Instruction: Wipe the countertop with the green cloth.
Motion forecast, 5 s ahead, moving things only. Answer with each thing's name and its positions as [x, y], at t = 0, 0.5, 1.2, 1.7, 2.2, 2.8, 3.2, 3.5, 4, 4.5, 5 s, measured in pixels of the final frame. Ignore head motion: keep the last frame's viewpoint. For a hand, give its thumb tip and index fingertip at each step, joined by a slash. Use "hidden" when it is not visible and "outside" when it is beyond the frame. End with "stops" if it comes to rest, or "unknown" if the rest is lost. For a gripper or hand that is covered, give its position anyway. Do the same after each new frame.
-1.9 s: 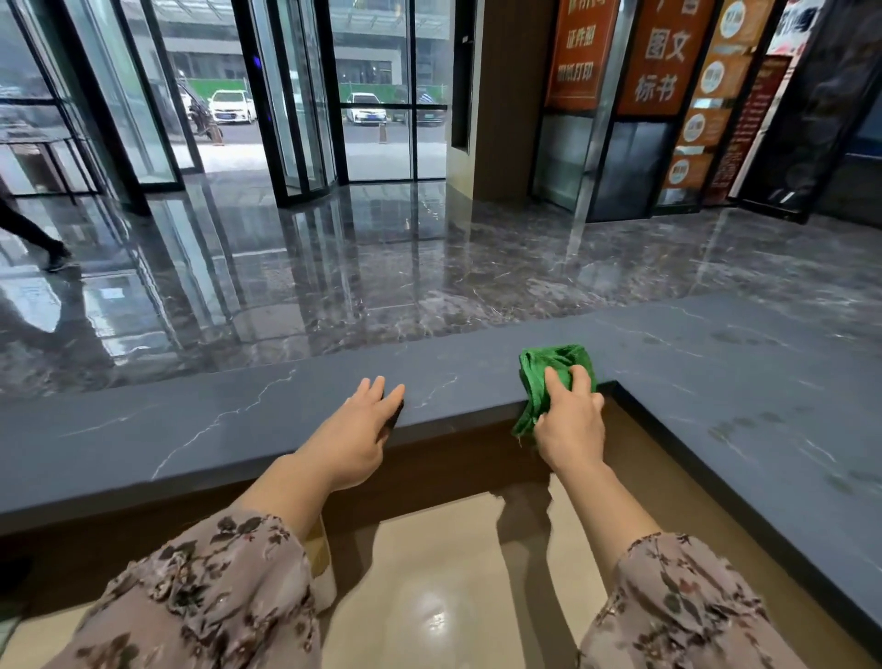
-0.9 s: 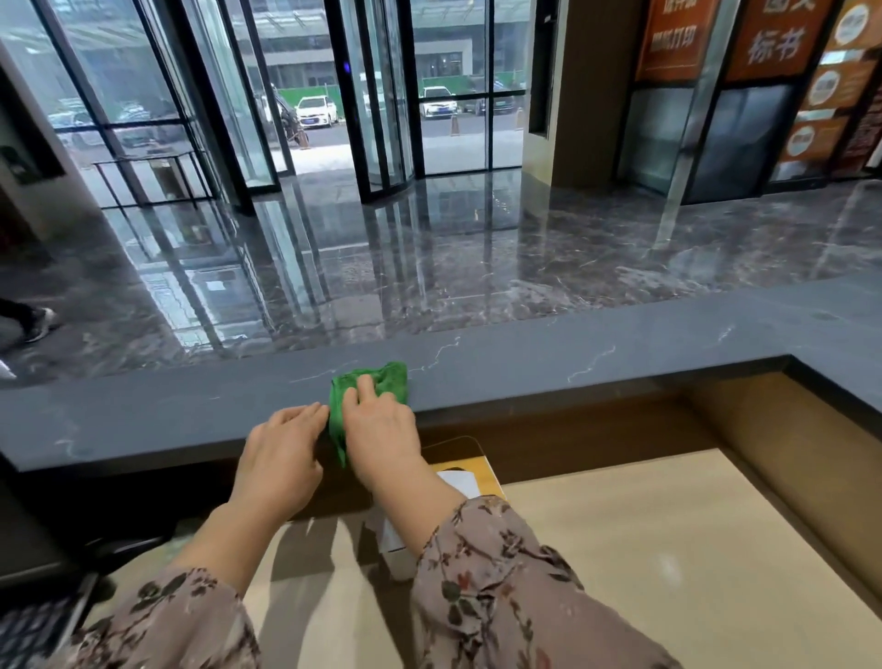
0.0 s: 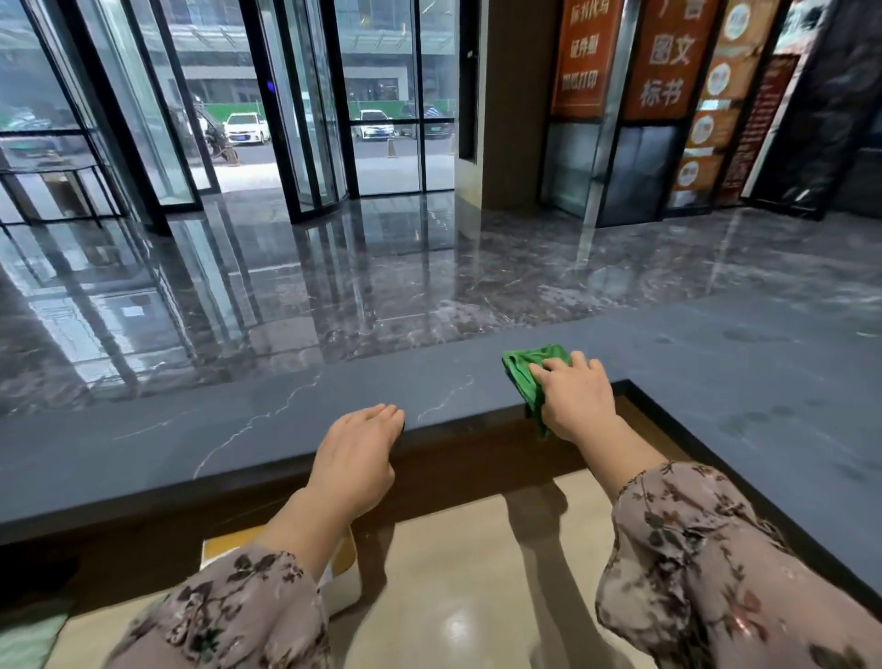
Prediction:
green cloth: [536, 377] [542, 356] [637, 343] [565, 345] [706, 330] [650, 346] [743, 306] [696, 318] [737, 302] [736, 328] [780, 321]
left hand: [381, 442]/[408, 395] [538, 388]/[535, 381] [538, 389]/[527, 388] [557, 382]/[534, 389] [604, 386]/[581, 379] [686, 376]/[648, 362] [713, 378]/[656, 355] [713, 378]/[656, 359] [708, 378]/[654, 354] [717, 374]/[664, 360] [711, 374]/[657, 359]
right hand: [544, 396]/[531, 358] [535, 359]/[532, 336] [624, 347]/[625, 325] [559, 351]/[549, 328] [693, 335]/[690, 314] [659, 349]/[633, 328] [738, 309]/[730, 292] [689, 326]/[676, 306] [735, 303]/[724, 287] [732, 337]/[716, 315] [782, 323]/[769, 304]

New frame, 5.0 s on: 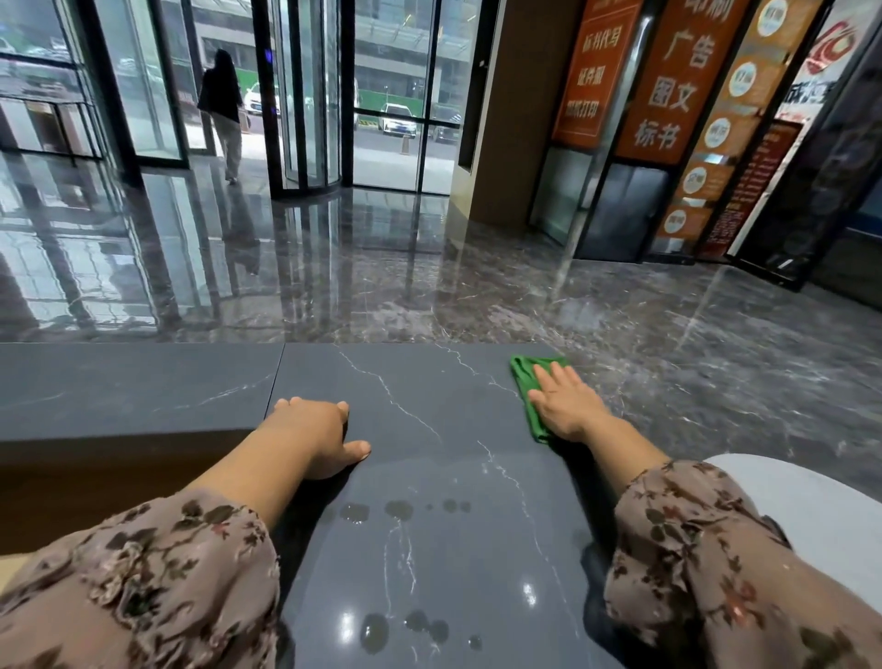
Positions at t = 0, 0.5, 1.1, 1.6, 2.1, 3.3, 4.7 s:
green cloth: [539, 386] [502, 415] [563, 432] [474, 443] [585, 452] [638, 491] [648, 513]
left hand: [369, 440]/[338, 407] [363, 436]/[338, 409] [339, 446]/[335, 441] [355, 458]/[343, 459] [357, 453]/[325, 467] [402, 479]/[377, 482] [394, 543]/[388, 493]
right hand: [534, 389]/[539, 364] [484, 430]/[495, 393] [558, 439]/[567, 407] [444, 466]/[464, 419] [577, 465]/[587, 427] [634, 510]/[645, 470] [643, 533]/[659, 487]

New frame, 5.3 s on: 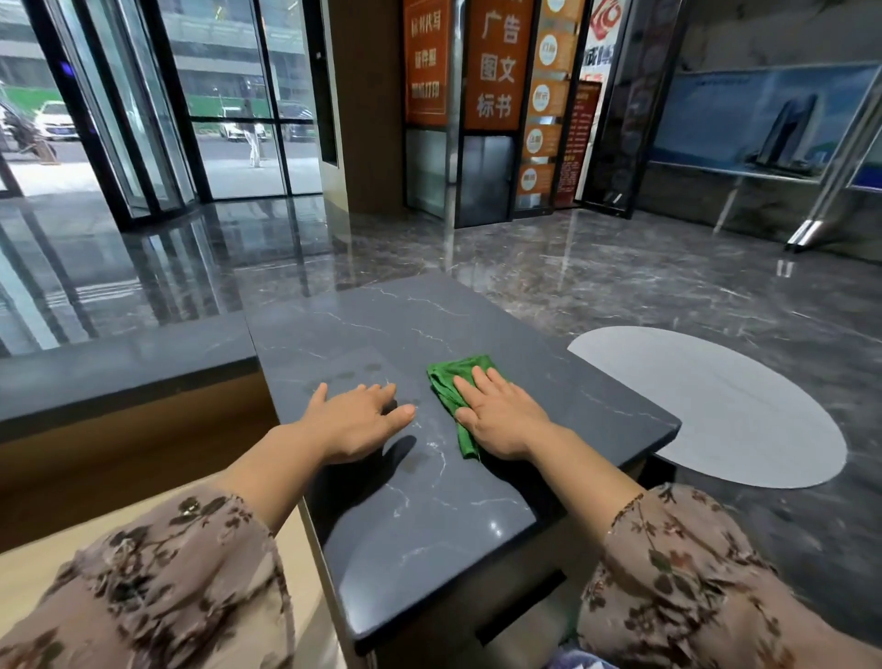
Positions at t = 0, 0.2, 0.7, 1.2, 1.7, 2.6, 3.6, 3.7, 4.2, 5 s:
green cloth: [460, 390] [504, 373] [545, 372] [499, 410] [594, 389] [622, 404] [581, 381] [539, 384] [475, 398] [323, 341]
left hand: [411, 405]/[394, 390] [407, 400]/[388, 409] [409, 400]/[393, 416] [427, 396]/[404, 416] [445, 425]/[415, 428] [424, 531]/[387, 495] [427, 534]/[388, 514] [428, 533]/[387, 528] [317, 441]/[303, 413] [258, 433]/[270, 414]
right hand: [460, 405]/[457, 373] [509, 384]/[507, 356] [538, 383]/[541, 355] [512, 426]/[502, 391] [591, 401]/[592, 371] [619, 419]/[617, 387] [566, 396]/[566, 363] [529, 402]/[525, 367] [483, 409]/[476, 376] [312, 362]/[315, 327]

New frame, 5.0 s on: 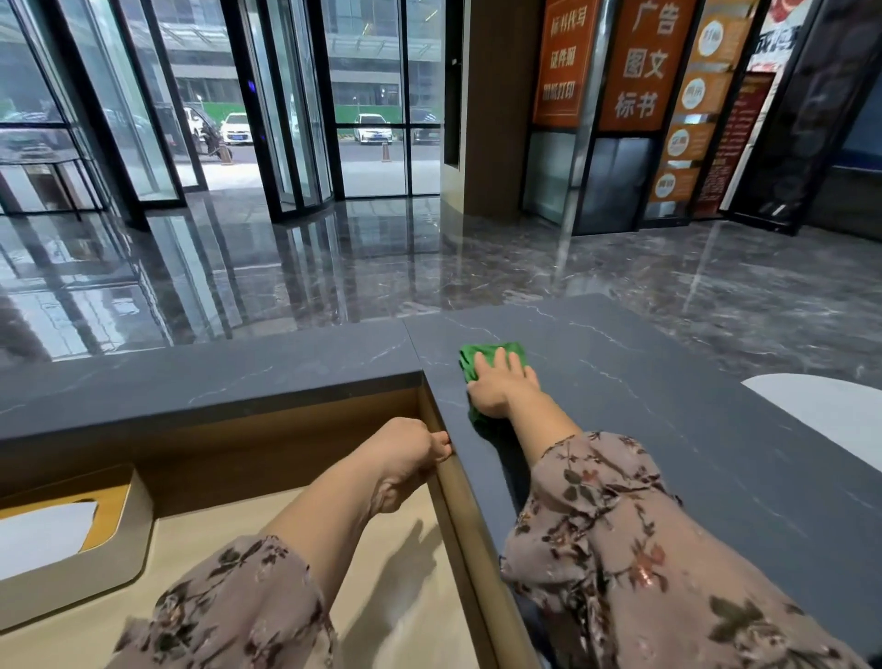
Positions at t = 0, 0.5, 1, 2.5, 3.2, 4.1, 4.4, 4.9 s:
green cloth: [491, 364] [517, 376] [483, 372] [525, 463] [559, 459] [721, 458] [684, 495] [560, 565]
left hand: [434, 461]/[454, 445] [438, 441]/[450, 423] [439, 443]/[447, 437] [489, 466]/[508, 492] [499, 516]/[535, 535] [529, 522]/[548, 534] [540, 537]/[568, 551] [543, 552]/[562, 574]
right hand: [480, 386]/[481, 348] [524, 392]/[518, 360] [469, 391]/[473, 354] [544, 487]/[522, 439] [547, 491]/[541, 437] [738, 487]/[718, 437] [667, 534]/[658, 466] [565, 603]/[530, 531]

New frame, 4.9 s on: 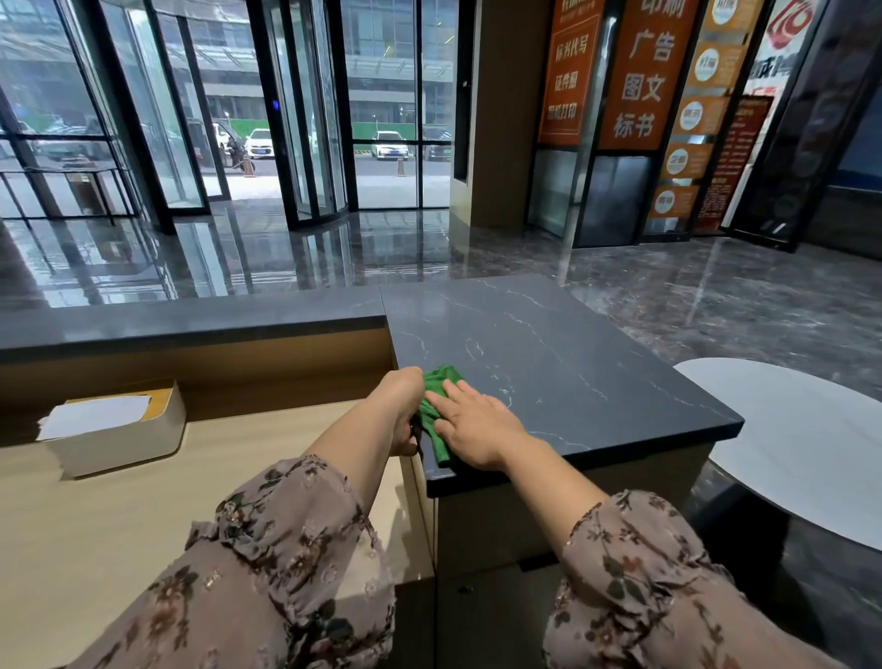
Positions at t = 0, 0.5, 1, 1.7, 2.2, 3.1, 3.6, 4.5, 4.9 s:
green cloth: [440, 400] [562, 380] [456, 417] [581, 405] [475, 430] [633, 412] [665, 417] [624, 425] [459, 443]
left hand: [419, 375]/[432, 392] [417, 381]/[429, 399] [417, 402]/[435, 426] [430, 403]/[426, 419] [424, 409]/[435, 432] [464, 436]/[474, 450] [470, 437]/[478, 438] [445, 432]/[460, 426] [394, 419]/[419, 408]
right hand: [437, 414]/[427, 385] [565, 394]/[564, 368] [425, 438]/[439, 395] [580, 418]/[583, 392] [442, 448]/[463, 411] [632, 426]/[637, 402] [628, 427]/[669, 414] [582, 435]/[632, 424] [412, 507]/[433, 459]

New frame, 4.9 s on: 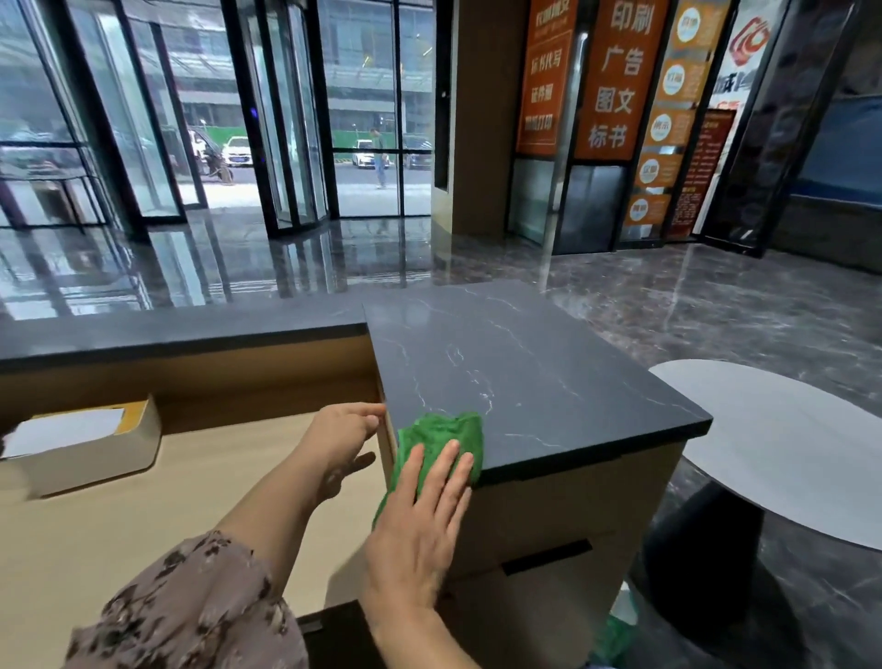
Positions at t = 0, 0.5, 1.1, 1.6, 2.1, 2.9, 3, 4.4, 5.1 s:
green cloth: [438, 447] [424, 450] [390, 360] [379, 325] [387, 345] [386, 395] [379, 389] [268, 390] [234, 379]
left hand: [373, 425]/[397, 413] [382, 433]/[398, 436] [363, 358]/[376, 361] [358, 326]/[373, 328] [366, 342]/[379, 344] [332, 402]/[342, 413] [305, 404]/[314, 414] [223, 427]/[234, 419] [103, 418]/[106, 396]
right hand: [392, 512]/[412, 463] [375, 468]/[379, 430] [361, 386]/[362, 356] [357, 350]/[358, 337] [365, 376]/[364, 355] [385, 421]/[377, 416] [377, 409]/[366, 406] [284, 400]/[283, 404] [137, 413]/[142, 399]

